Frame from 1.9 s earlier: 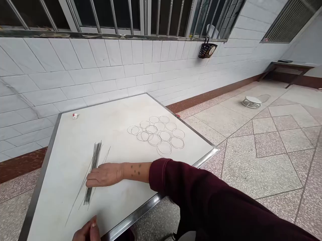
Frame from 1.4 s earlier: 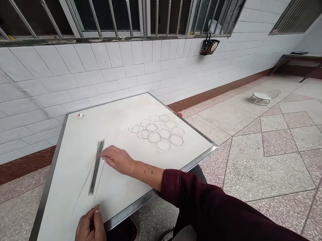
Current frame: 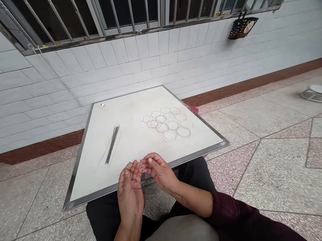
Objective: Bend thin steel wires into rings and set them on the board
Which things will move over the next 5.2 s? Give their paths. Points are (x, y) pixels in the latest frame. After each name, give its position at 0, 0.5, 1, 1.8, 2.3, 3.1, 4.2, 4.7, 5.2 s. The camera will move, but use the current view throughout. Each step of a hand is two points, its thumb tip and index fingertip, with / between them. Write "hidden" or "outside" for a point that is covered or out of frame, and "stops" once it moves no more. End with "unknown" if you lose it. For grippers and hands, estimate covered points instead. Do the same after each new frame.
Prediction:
thin steel wire: (143, 165) (140, 166) (139, 167) (141, 175) (150, 197) (157, 197) (159, 201) (163, 202) (165, 200)
left hand: (127, 168)/(131, 164) (129, 171)/(131, 165) (127, 168)/(130, 164) (126, 168)/(128, 167) (137, 184)/(143, 185) (148, 187)/(157, 193) (153, 188)/(158, 200) (155, 186)/(161, 198) (158, 189)/(163, 196)
right hand: (150, 158)/(147, 159) (149, 162)/(147, 162) (149, 162)/(146, 163) (151, 161)/(144, 154) (157, 175)/(147, 164) (163, 191)/(148, 178) (158, 191)/(147, 187) (158, 187)/(154, 192) (158, 187)/(156, 190)

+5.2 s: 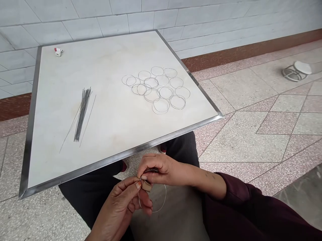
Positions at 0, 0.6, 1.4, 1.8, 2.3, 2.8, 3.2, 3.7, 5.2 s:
thin steel wire: (152, 195) (156, 198) (155, 201) (148, 193) (151, 197) (150, 200) (149, 195) (144, 194) (128, 174)
left hand: (143, 181)/(149, 188) (145, 186)/(152, 191) (147, 197)/(151, 200) (137, 199)/(141, 209) (141, 205)/(146, 216) (138, 209)/(145, 217) (140, 205)/(145, 206) (135, 206)/(138, 208) (123, 191)/(122, 188)
right hand: (143, 179)/(140, 181) (146, 184)/(143, 186) (143, 185)/(139, 189) (139, 177)/(139, 180) (142, 178)/(143, 182) (143, 182)/(141, 184) (141, 178)/(140, 180) (142, 179)/(141, 178) (139, 193)/(137, 190)

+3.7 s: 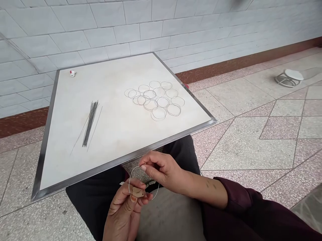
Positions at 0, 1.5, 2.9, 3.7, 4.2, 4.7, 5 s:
thin steel wire: (144, 183) (130, 166) (130, 168) (130, 167) (132, 167) (138, 171) (142, 174)
left hand: (136, 191)/(138, 194) (126, 181)/(126, 180) (124, 180)/(124, 182) (124, 180)/(123, 180) (125, 179)/(124, 180) (128, 181)/(127, 182) (134, 183)/(134, 185)
right hand: (142, 170)/(141, 170) (139, 180)/(138, 180) (145, 184)/(141, 184) (146, 178)/(144, 175) (147, 172)/(143, 173) (152, 158)/(147, 164) (151, 160)/(150, 165)

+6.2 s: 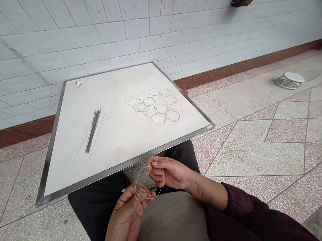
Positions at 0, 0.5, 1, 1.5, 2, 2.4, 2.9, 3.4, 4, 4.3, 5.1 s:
thin steel wire: (149, 182) (152, 186) (154, 191) (157, 197) (157, 198) (159, 199) (161, 203) (160, 202) (154, 196) (153, 195) (150, 192)
left hand: (140, 192)/(143, 195) (142, 193)/(145, 197) (146, 196)/(150, 202) (149, 194)/(154, 193) (148, 194)/(151, 193) (149, 195)/(150, 193) (151, 198)/(154, 200) (150, 202)/(153, 207) (146, 197)/(148, 206) (145, 199)/(150, 205) (142, 195)/(146, 203)
right hand: (152, 165)/(151, 169) (152, 164)/(148, 175) (150, 171)/(147, 179) (147, 193)/(144, 195) (149, 192)/(146, 194) (150, 193)/(147, 195) (151, 197)/(147, 200) (147, 196)/(142, 194) (142, 192)/(140, 185) (142, 190)/(139, 184) (144, 175)/(137, 177)

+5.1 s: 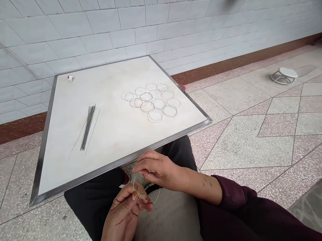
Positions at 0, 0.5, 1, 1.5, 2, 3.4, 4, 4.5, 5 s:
thin steel wire: (147, 188) (144, 185) (145, 188) (146, 186) (135, 177) (126, 168) (128, 173) (136, 183) (137, 184)
left hand: (138, 192)/(143, 199) (136, 197)/(141, 203) (138, 198)/(144, 205) (137, 197)/(144, 203) (128, 191)/(130, 192) (121, 184)/(122, 177) (119, 184)/(121, 181) (125, 186)/(129, 188) (126, 186)/(130, 191)
right hand: (140, 171)/(133, 173) (142, 170)/(135, 170) (144, 172)/(135, 175) (146, 171)/(137, 170) (143, 166)/(141, 155) (135, 183)/(136, 181) (141, 185)/(132, 163) (135, 214)/(129, 163) (140, 218)/(128, 163)

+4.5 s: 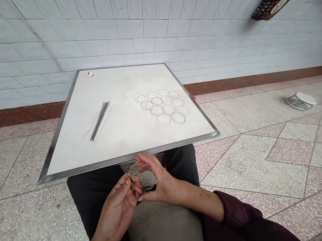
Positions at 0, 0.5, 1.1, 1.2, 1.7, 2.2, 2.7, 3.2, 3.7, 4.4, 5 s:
thin steel wire: (142, 177) (143, 178) (148, 184) (149, 185) (149, 182) (150, 181) (152, 181) (153, 184) (155, 184) (154, 186) (150, 188)
left hand: (132, 178)/(135, 181) (133, 178)/(136, 183) (139, 183)/(138, 180) (139, 183)/(138, 180) (140, 185)/(139, 180) (140, 182)/(140, 179) (142, 182)/(142, 181) (142, 181)/(144, 187) (144, 182)/(147, 189) (149, 185)/(151, 200) (143, 180)/(147, 190)
right hand: (138, 207)/(139, 156) (141, 212)/(137, 157) (154, 225)/(153, 156) (156, 226)/(152, 156) (152, 222)/(143, 157) (153, 214)/(140, 163) (155, 209)/(141, 166) (156, 209)/(142, 165) (160, 213)/(143, 167) (153, 187)/(145, 179) (145, 182)/(144, 181)

